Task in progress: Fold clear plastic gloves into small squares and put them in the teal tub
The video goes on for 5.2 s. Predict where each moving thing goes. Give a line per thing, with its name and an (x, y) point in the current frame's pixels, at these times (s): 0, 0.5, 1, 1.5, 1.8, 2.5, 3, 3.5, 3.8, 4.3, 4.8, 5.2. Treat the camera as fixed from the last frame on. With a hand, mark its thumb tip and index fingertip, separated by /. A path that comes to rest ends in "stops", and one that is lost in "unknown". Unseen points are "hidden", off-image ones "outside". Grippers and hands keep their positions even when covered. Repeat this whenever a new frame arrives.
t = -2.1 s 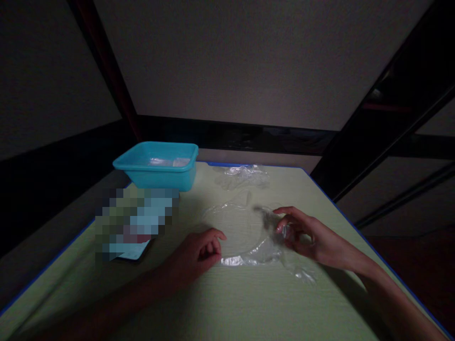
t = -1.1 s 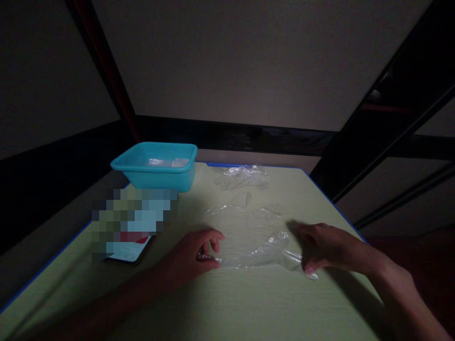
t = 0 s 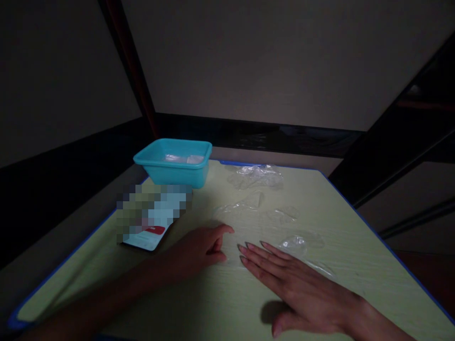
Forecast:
left hand: (222, 258)/(232, 236) (215, 246)/(226, 236) (252, 334)/(261, 260) (250, 330)/(260, 262) (245, 312)/(255, 251) (222, 232)/(226, 216) (222, 232)/(225, 218) (225, 233)/(232, 219) (227, 230)/(233, 221) (236, 234)/(242, 216) (236, 233)/(240, 214) (237, 230)/(244, 213)
right hand: (268, 336)/(240, 263) (273, 340)/(243, 258) (265, 302)/(255, 236) unknown

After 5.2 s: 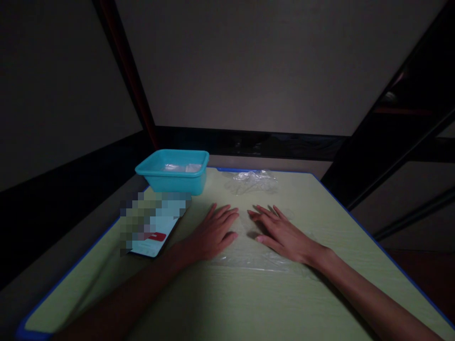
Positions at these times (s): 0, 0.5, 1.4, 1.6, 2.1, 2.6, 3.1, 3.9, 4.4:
left hand: (235, 234)/(241, 217) (234, 235)/(238, 215) (234, 234)/(239, 213) (234, 235)/(237, 212) (249, 236)/(254, 212) (238, 224)/(243, 204) (222, 223)/(225, 202) (219, 235)/(236, 220) (229, 254)/(241, 245)
right hand: (253, 241)/(247, 222) (257, 240)/(251, 219) (256, 238)/(250, 219) (258, 237)/(252, 220) (258, 237)/(252, 221) (257, 235)/(251, 220) (259, 237)/(250, 223) (294, 222)/(273, 220) (290, 221)/(271, 215)

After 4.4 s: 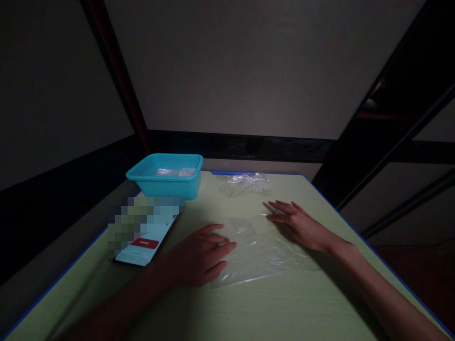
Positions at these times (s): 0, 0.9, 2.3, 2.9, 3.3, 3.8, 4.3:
clear plastic glove: (255, 245) (255, 259) (247, 256) (248, 257) (249, 262) (248, 264) (247, 267)
left hand: (224, 259)/(236, 250) (247, 338)/(256, 317) outside/(260, 323) (249, 327)/(264, 307) (229, 274)/(241, 244) (231, 303)/(246, 250) (223, 280)/(241, 246)
right hand: (284, 223)/(265, 218) (261, 223)/(242, 217) (270, 213)/(249, 204) (273, 218)/(262, 218) (269, 240)/(264, 241) (271, 254)/(267, 255) outside

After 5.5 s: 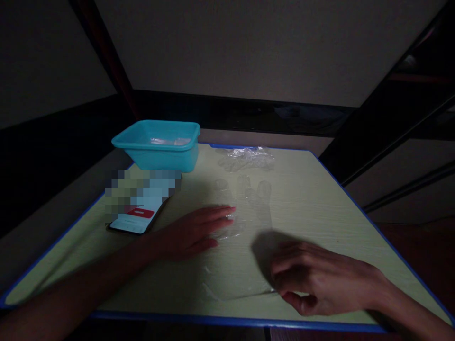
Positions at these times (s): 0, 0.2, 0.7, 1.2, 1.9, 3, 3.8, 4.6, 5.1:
clear plastic glove: (242, 234) (242, 235) (242, 235) (241, 235) (241, 234) (241, 235) (240, 233) (237, 222) (235, 221)
left hand: (218, 246)/(236, 224) (216, 253)/(234, 231) (218, 254)/(234, 234) (216, 255)/(233, 236) (216, 247)/(232, 235) (217, 228)/(229, 223) (227, 205)/(249, 205) (227, 201)/(251, 199) (223, 202)/(254, 200)
right hand: (286, 292)/(298, 305) (287, 286)/(291, 300) (282, 298)/(297, 309) (287, 293)/(294, 307) (287, 278)/(282, 292) (277, 289)/(285, 302) (278, 277)/(273, 289) (281, 257)/(274, 261) (281, 251)/(277, 257)

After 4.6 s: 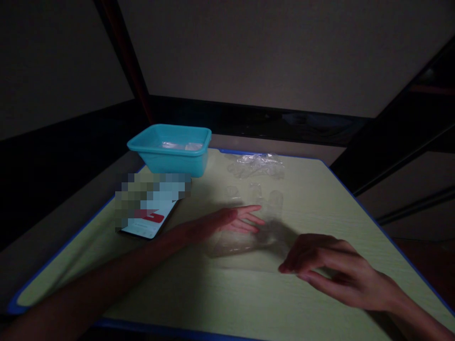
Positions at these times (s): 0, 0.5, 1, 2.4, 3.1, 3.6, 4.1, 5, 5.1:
clear plastic glove: (250, 233) (248, 232) (256, 214) (256, 209) (257, 207) (256, 208) (255, 207) (257, 210) (257, 211)
left hand: (240, 211)/(263, 208) (237, 213)/(267, 210) (236, 183)/(266, 201) (241, 199)/(243, 183) (234, 210)/(233, 172) (230, 248)/(242, 219) (231, 249)/(244, 222) (218, 236)/(238, 203) (217, 238)/(239, 205)
right hand: (299, 275)/(292, 280) (298, 269)/(295, 275) (291, 212)/(294, 217) (277, 191)/(281, 193) (277, 203)/(274, 188) (274, 271)/(260, 220) (275, 273)/(260, 222) (264, 194)/(253, 186) (264, 194)/(253, 185)

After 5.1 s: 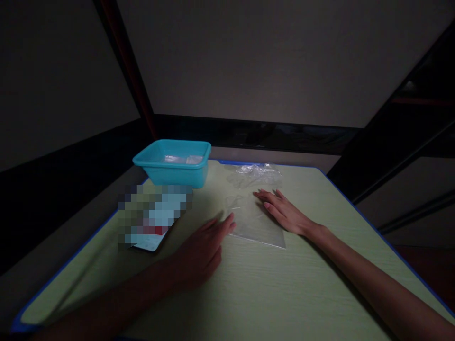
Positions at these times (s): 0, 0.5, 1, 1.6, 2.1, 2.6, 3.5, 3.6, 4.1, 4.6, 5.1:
left hand: (218, 250)/(238, 215) (214, 244)/(235, 215) (219, 243)/(237, 225) (237, 279)/(247, 236) (236, 278)/(246, 240) (233, 277)/(245, 235) (219, 279)/(240, 244) (219, 274)/(240, 244) (230, 249)/(237, 249) stops
right hand: (262, 204)/(251, 195) (261, 205)/(251, 196) (261, 205)/(252, 195) (263, 297)/(246, 241) (269, 296)/(251, 242) (294, 299)/(275, 247) (296, 277)/(276, 252) (297, 266)/(274, 252) (290, 255)/(276, 261) (285, 251)/(273, 256) (280, 245)/(283, 253)

